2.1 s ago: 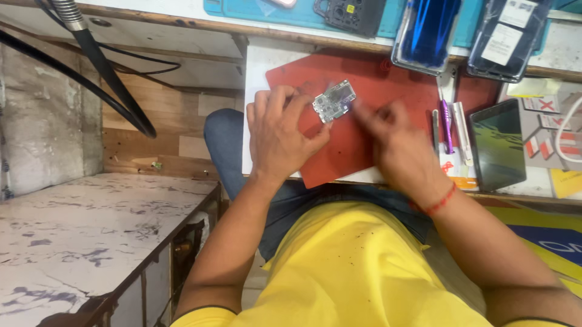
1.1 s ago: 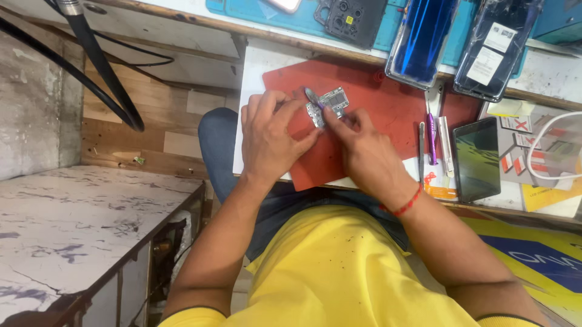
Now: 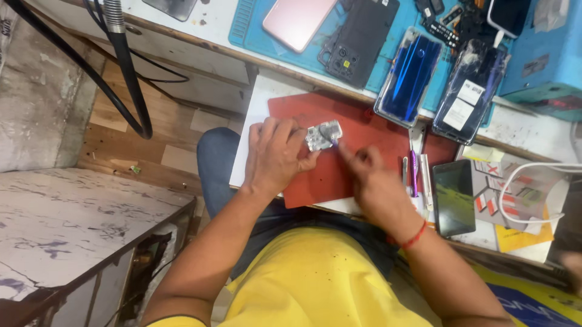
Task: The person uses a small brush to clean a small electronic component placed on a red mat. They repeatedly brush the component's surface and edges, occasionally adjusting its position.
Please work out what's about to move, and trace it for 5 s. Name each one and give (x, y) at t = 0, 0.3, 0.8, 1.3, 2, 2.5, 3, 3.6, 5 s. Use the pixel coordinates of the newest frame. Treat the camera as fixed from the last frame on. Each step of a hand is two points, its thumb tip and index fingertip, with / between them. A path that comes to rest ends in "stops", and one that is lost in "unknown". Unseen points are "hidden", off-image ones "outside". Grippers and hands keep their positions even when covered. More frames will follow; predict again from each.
small silver circuit board: (323, 135) (326, 142) (327, 144) (328, 140) (330, 142) (330, 138) (329, 141) (328, 135) (328, 147)
small purple-handled brush: (335, 142) (340, 149) (345, 150) (346, 133) (346, 134) (351, 134) (332, 150) (334, 146) (330, 161)
right hand: (363, 180)/(342, 151) (366, 178)/(346, 150) (364, 174)/(346, 142) (367, 175)/(349, 142) (368, 171)/(352, 139) (372, 176)/(357, 142) (359, 183)/(339, 154) (358, 176)/(341, 148) (352, 193)/(334, 160)

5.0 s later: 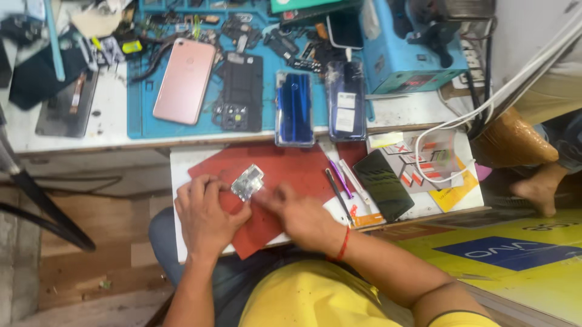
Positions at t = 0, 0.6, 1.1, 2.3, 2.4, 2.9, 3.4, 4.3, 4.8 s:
small silver circuit board: (247, 183) (244, 180) (240, 179) (237, 176) (239, 176) (239, 178) (241, 180) stops
small purple-handled brush: (255, 193) (257, 181) (247, 174) (245, 171) (247, 192) (254, 194) (250, 193) (251, 171) (253, 177)
left hand: (244, 205)/(227, 188) (242, 202)/(223, 188) (239, 201)/(218, 185) (238, 199)/(218, 180) (239, 201)/(220, 180) (235, 198)/(220, 183) (239, 200)/(221, 177) (243, 200)/(220, 187) (243, 201)/(221, 188)
right hand: (286, 214)/(259, 192) (285, 202)/(261, 181) (280, 199)/(253, 180) (282, 198)/(253, 178) (285, 207)/(252, 188) (287, 209)/(253, 185) (284, 207)/(250, 187) (291, 203)/(264, 181) (292, 201)/(264, 183)

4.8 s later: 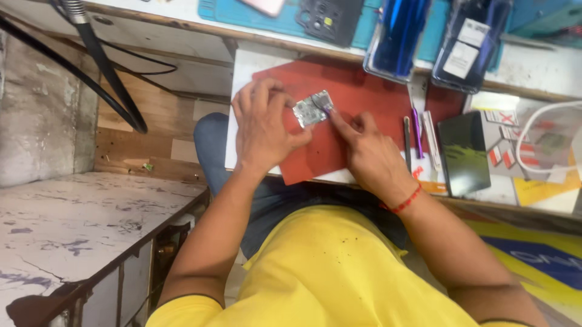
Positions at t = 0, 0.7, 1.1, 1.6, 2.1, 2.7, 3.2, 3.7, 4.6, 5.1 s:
small silver circuit board: (312, 109) (312, 112) (323, 115) (315, 115) (319, 113) (307, 121) (306, 120) (311, 117) (308, 110) (306, 109)
small purple-handled brush: (326, 107) (327, 106) (322, 121) (331, 107) (332, 120) (323, 113) (313, 120) (327, 119) (315, 103) (317, 105)
left hand: (308, 130)/(291, 108) (306, 132)/(289, 107) (312, 140)/(296, 112) (306, 138)/(292, 111) (310, 139)/(294, 111) (300, 143)/(285, 121) (297, 138)/(282, 115) (306, 139)/(289, 112) (303, 133)/(285, 99) (299, 131)/(283, 108)
right hand: (359, 146)/(336, 117) (360, 139)/(331, 107) (358, 150)/(327, 123) (359, 139)/(336, 106) (356, 146)/(333, 121) (350, 143)/(330, 116) (343, 146)/(317, 119) (348, 155)/(328, 126) (349, 135)/(321, 104) (348, 132)/(320, 106)

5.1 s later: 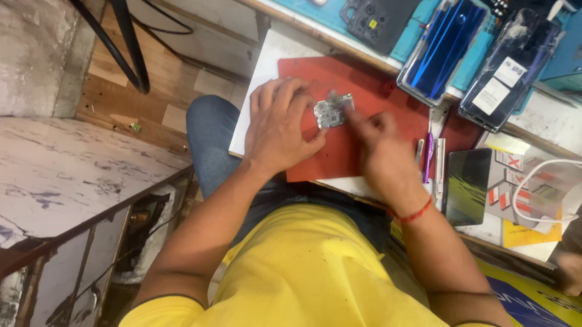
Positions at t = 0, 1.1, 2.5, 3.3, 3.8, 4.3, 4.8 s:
small purple-handled brush: (345, 109) (352, 103) (332, 129) (332, 127) (332, 129) (336, 124) (351, 117)
right hand: (370, 144)/(348, 111) (371, 141)/(359, 110) (359, 159)/(337, 126) (362, 157)/(338, 126) (361, 159)/(338, 127) (368, 162)/(343, 127) (363, 154)/(354, 120)

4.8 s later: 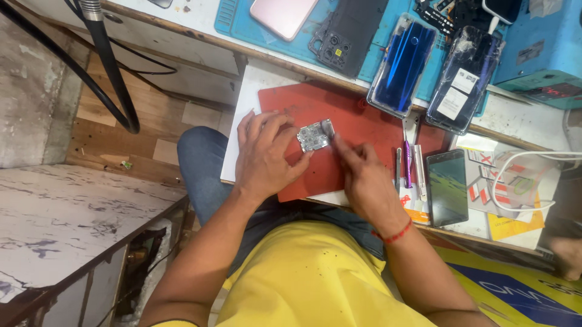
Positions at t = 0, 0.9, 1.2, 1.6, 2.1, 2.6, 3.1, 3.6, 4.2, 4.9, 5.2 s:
small purple-handled brush: (332, 135) (303, 143) (330, 137) (325, 137) (327, 142) (327, 146) (321, 148) (328, 143) (333, 147) (318, 140) (313, 147)
right hand: (348, 168)/(335, 138) (328, 175)/(307, 143) (353, 172)/(334, 140) (352, 172)/(330, 139) (346, 169)/(326, 136) (350, 174)/(333, 145) (350, 179)/(327, 146) (352, 166)/(330, 138) (354, 169)/(335, 139) (349, 166)/(329, 138) (341, 174)/(317, 147)

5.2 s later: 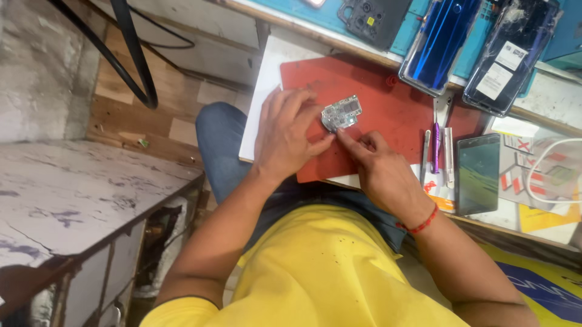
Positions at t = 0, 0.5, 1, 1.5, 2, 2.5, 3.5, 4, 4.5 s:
small silver circuit board: (341, 114) (341, 114) (340, 117) (341, 117) (342, 116) (341, 120) (340, 132) (336, 120) (334, 119)
small purple-handled brush: (336, 130) (337, 133) (342, 129) (339, 132) (347, 128) (346, 126) (342, 142) (344, 123) (337, 130)
left hand: (327, 139)/(318, 110) (328, 140)/(320, 111) (326, 140)/(319, 113) (327, 139)/(320, 112) (330, 140)/(321, 112) (328, 143)/(318, 118) (327, 155)/(318, 130) (322, 145)/(310, 121) (322, 141)/(311, 116)
right hand: (364, 159)/(341, 130) (363, 158)/(343, 131) (368, 156)/(345, 126) (368, 157)/(342, 131) (373, 156)/(349, 124) (370, 161)/(353, 130) (364, 168)/(344, 137) (370, 156)/(350, 128) (365, 159)/(340, 128)

